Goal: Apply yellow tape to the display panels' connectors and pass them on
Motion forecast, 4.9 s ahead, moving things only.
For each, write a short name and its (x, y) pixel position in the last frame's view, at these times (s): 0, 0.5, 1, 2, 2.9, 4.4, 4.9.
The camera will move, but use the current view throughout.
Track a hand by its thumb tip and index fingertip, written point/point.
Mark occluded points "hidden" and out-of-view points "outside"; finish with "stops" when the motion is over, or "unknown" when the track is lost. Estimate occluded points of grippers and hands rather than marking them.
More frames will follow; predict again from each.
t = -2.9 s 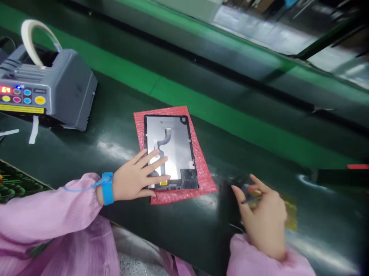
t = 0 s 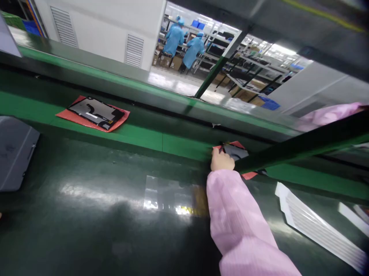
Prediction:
black tweezers: hidden hidden (241, 126) (155, 199) (156, 239) (131, 262) (130, 263)
display panel: (239, 156) (221, 151) (199, 144) (115, 205) (105, 212) (102, 203) (104, 202)
red bubble-wrap bag: (236, 159) (223, 146) (206, 130) (64, 155) (106, 206) (109, 195) (109, 195)
white tape strip: hidden hidden hidden (28, 176) (53, 183) outside outside
small yellow tape piece: hidden hidden hidden hidden (118, 219) (103, 253) (103, 253)

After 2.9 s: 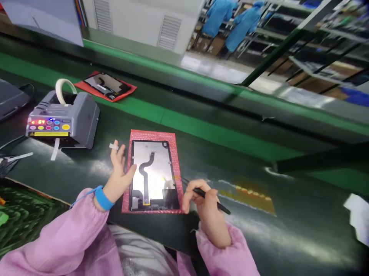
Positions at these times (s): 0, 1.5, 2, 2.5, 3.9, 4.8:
black tweezers: (209, 199) (178, 214) (178, 215) (177, 215) (195, 212) (161, 170)
display panel: (153, 176) (155, 169) (155, 169) (155, 168) (154, 171) (155, 172)
red bubble-wrap bag: (153, 172) (156, 163) stops
white tape strip: (114, 146) outside outside outside outside (159, 187)
small yellow tape piece: (168, 182) (151, 206) stops
left hand: (135, 164)/(114, 142) (142, 226)/(147, 197) (141, 223)/(146, 199) (148, 230)/(153, 212) (151, 231)/(167, 228) (133, 189)/(145, 185)
right hand: (211, 188)/(187, 193) (166, 214)/(169, 213) (165, 213)/(169, 215) (165, 212)/(168, 213) (178, 231)/(184, 229) (145, 173)/(157, 173)

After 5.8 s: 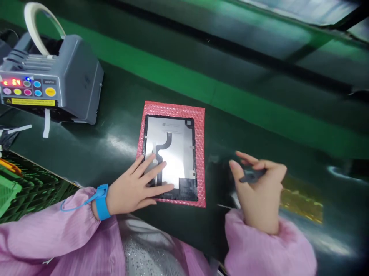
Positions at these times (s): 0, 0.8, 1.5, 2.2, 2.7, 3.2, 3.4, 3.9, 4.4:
black tweezers: (227, 168) (318, 216) (321, 230) (316, 228) (320, 230) (328, 223) (289, 209) (248, 157) (217, 139)
display panel: (171, 158) (144, 24) stops
red bubble-wrap bag: (172, 153) (142, 27) stops
white tape strip: (161, 126) (157, 45) stops
white tape strip: (47, 124) hidden hidden hidden hidden (92, 131) (152, 138) (190, 126) (187, 126)
small yellow tape piece: hidden (275, 192) (279, 198) (271, 196) (267, 197) hidden hidden hidden hidden
left hand: (156, 202)/(173, 185) (232, 143)/(238, 133) (224, 196)/(239, 189) (162, 160)/(173, 155) unknown

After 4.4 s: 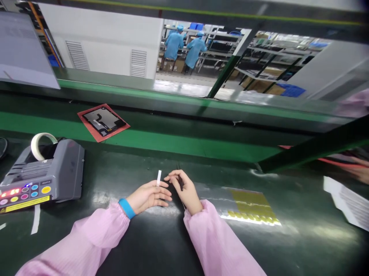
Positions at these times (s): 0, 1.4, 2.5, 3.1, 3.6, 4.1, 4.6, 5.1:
black tweezers: (181, 182) (183, 170) (184, 171) hidden hidden (222, 208) (221, 222) (200, 198)
display panel: outside outside outside (302, 155) (265, 148) (181, 175) (170, 179) (171, 183)
red bubble-wrap bag: (320, 159) (320, 159) (320, 159) (277, 152) (262, 150) (181, 189) (175, 184) (176, 182)
white tape strip: (159, 178) (160, 179) (159, 179) (161, 179) (159, 175) (140, 168) (151, 189) (164, 216)
small yellow tape piece: hidden (169, 165) (168, 165) hidden hidden hidden (191, 199) (175, 197)
left hand: (164, 191)/(166, 187) (163, 197)/(167, 188) (164, 194)/(167, 187) (167, 189)/(169, 187) (169, 185)/(168, 183) (152, 170)/(148, 167) (158, 200)/(150, 176) (162, 213)/(173, 198)
right hand: (170, 177)/(170, 177) (187, 166)/(182, 167) (186, 167)/(180, 167) unknown

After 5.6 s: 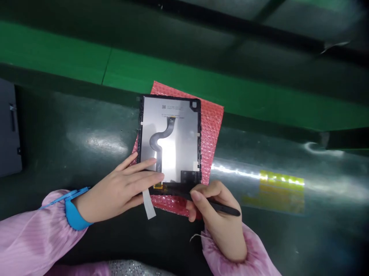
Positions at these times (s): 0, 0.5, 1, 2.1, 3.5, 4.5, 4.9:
black tweezers: (208, 202) (204, 202) (202, 202) (203, 202) (220, 237) (176, 142) (177, 135)
white tape strip: (149, 204) (150, 213) (152, 216) (150, 220) (174, 269) (161, 147) (159, 152)
left hand: (146, 194)/(166, 178) (144, 192)/(169, 175) (144, 193)/(169, 175) (145, 190)/(167, 175) (151, 255)/(184, 267) (139, 171)/(150, 166) (139, 171)/(152, 163)
right hand: (192, 191)/(203, 204) (188, 192)/(198, 204) (186, 192)/(195, 203) (185, 191)/(194, 203) (187, 269)/(193, 256) (151, 146)/(174, 150) (149, 141)/(173, 141)

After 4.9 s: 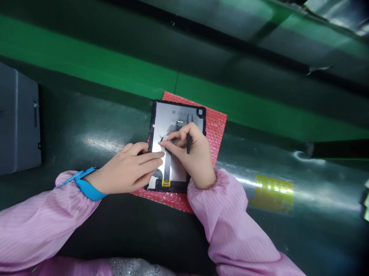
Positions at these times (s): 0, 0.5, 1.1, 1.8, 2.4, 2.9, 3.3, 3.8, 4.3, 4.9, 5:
black tweezers: (189, 138) (235, 133) (311, 208) (318, 200) (332, 218) (300, 210) (274, 202) (241, 193) (229, 154) (238, 157) (239, 156)
display panel: (176, 146) (172, 146) (145, 57) (114, 54) stops
red bubble-wrap bag: (181, 153) (177, 155) (162, 62) (127, 62) stops
white tape strip: (162, 153) (149, 112) (134, 63) (105, 61) stops
white tape strip: hidden outside hidden hidden hidden outside (43, 206) (177, 126) (162, 116) stops
small yellow tape piece: hidden hidden (255, 198) (274, 180) (285, 194) (254, 188) (229, 182) (197, 175) (201, 157) (207, 134) (208, 133)
left hand: (152, 169)/(163, 162) (159, 196)/(178, 183) (190, 90)/(193, 66) (230, 204)/(244, 191) (202, 184)/(206, 178) outside (55, 201)/(64, 203) (178, 143)/(177, 138) (169, 128)/(169, 126) stops
right hand: (162, 142)/(184, 143) (215, 121)/(225, 134) (303, 195)/(292, 189) (294, 181)/(283, 186) (342, 212)/(309, 204) unknown

